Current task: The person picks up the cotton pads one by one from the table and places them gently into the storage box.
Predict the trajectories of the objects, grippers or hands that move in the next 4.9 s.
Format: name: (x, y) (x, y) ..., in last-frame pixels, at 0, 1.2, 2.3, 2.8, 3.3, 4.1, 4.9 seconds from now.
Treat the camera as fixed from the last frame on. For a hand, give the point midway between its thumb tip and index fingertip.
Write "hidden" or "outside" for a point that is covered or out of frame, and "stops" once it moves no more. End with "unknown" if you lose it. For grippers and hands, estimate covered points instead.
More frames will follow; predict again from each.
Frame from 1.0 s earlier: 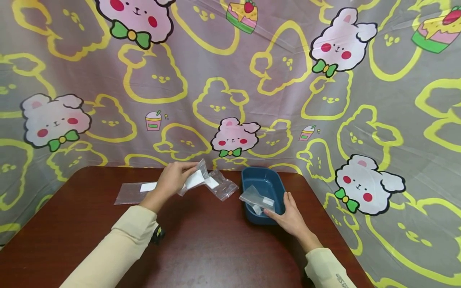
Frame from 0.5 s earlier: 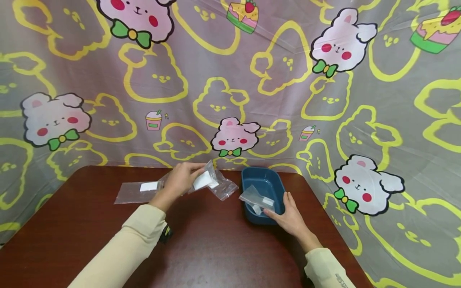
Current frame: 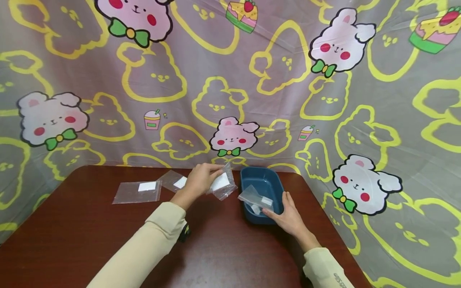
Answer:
cotton pad in clear plastic bag: (220, 179) (255, 187) (264, 193) (266, 199) (263, 199) stops
left hand: (224, 168) (260, 175) (269, 182) (272, 182) (265, 184) (223, 185) (172, 183)

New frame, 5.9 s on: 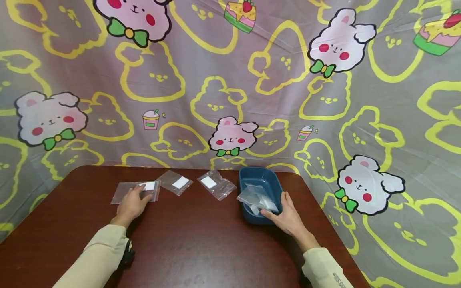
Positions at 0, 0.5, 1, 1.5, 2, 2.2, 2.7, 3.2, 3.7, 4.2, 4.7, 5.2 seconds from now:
cotton pad in clear plastic bag: (135, 191) (135, 192) (134, 192) (135, 193) (134, 192) (133, 192) (134, 186) (139, 179) (146, 176) (158, 174) (176, 174) (197, 176)
left hand: (147, 191) (145, 195) (143, 196) (139, 196) (138, 195) (137, 194) (137, 187) (141, 180) (148, 177) (159, 176) (177, 177) (198, 178)

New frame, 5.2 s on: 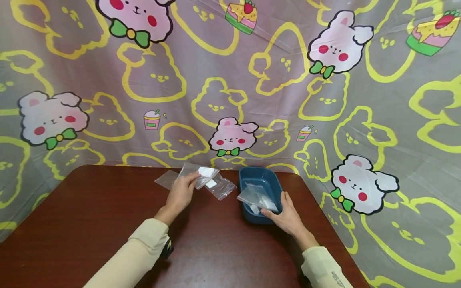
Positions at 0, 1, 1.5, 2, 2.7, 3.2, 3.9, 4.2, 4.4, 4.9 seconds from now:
cotton pad in clear plastic bag: (198, 175) (240, 183) (253, 185) (254, 190) stops
left hand: (198, 178) (242, 185) (255, 187) (259, 188) (237, 184) (199, 181) (177, 180) (178, 182) (177, 183) (177, 187)

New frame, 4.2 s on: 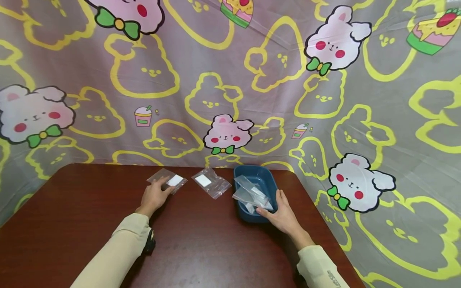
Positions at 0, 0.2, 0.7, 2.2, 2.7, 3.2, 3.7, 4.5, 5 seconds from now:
cotton pad in clear plastic bag: (167, 180) (167, 180) (168, 180) (174, 179) (188, 175) (210, 174) (234, 178) (251, 179) (254, 181)
left hand: (171, 181) (170, 182) (171, 187) (171, 181) (184, 175) (205, 175) (232, 179) (250, 181) (254, 183)

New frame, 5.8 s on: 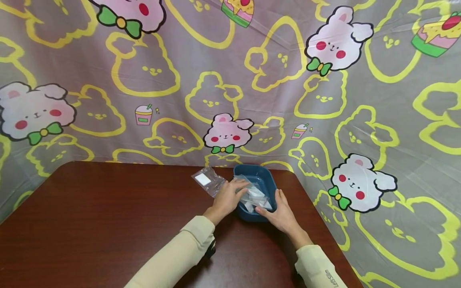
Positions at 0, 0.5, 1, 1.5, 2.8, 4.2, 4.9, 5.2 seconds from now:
left hand: (249, 187) (236, 184) (218, 184) (212, 184) (212, 192) (208, 191) (205, 183) (203, 178)

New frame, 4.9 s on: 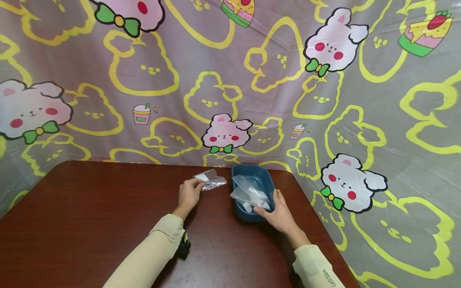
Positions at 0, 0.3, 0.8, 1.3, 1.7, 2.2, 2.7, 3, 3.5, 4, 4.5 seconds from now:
cotton pad in crinkled clear bag: (210, 179) (211, 178) (210, 175) (209, 167) (212, 162) (222, 164) (237, 167) (243, 168) (248, 170) (249, 174) (246, 183)
left hand: (204, 183) (202, 178) (199, 170) (198, 161) (201, 155) (211, 156) (227, 158) (233, 160) (238, 162) (241, 167) (238, 168)

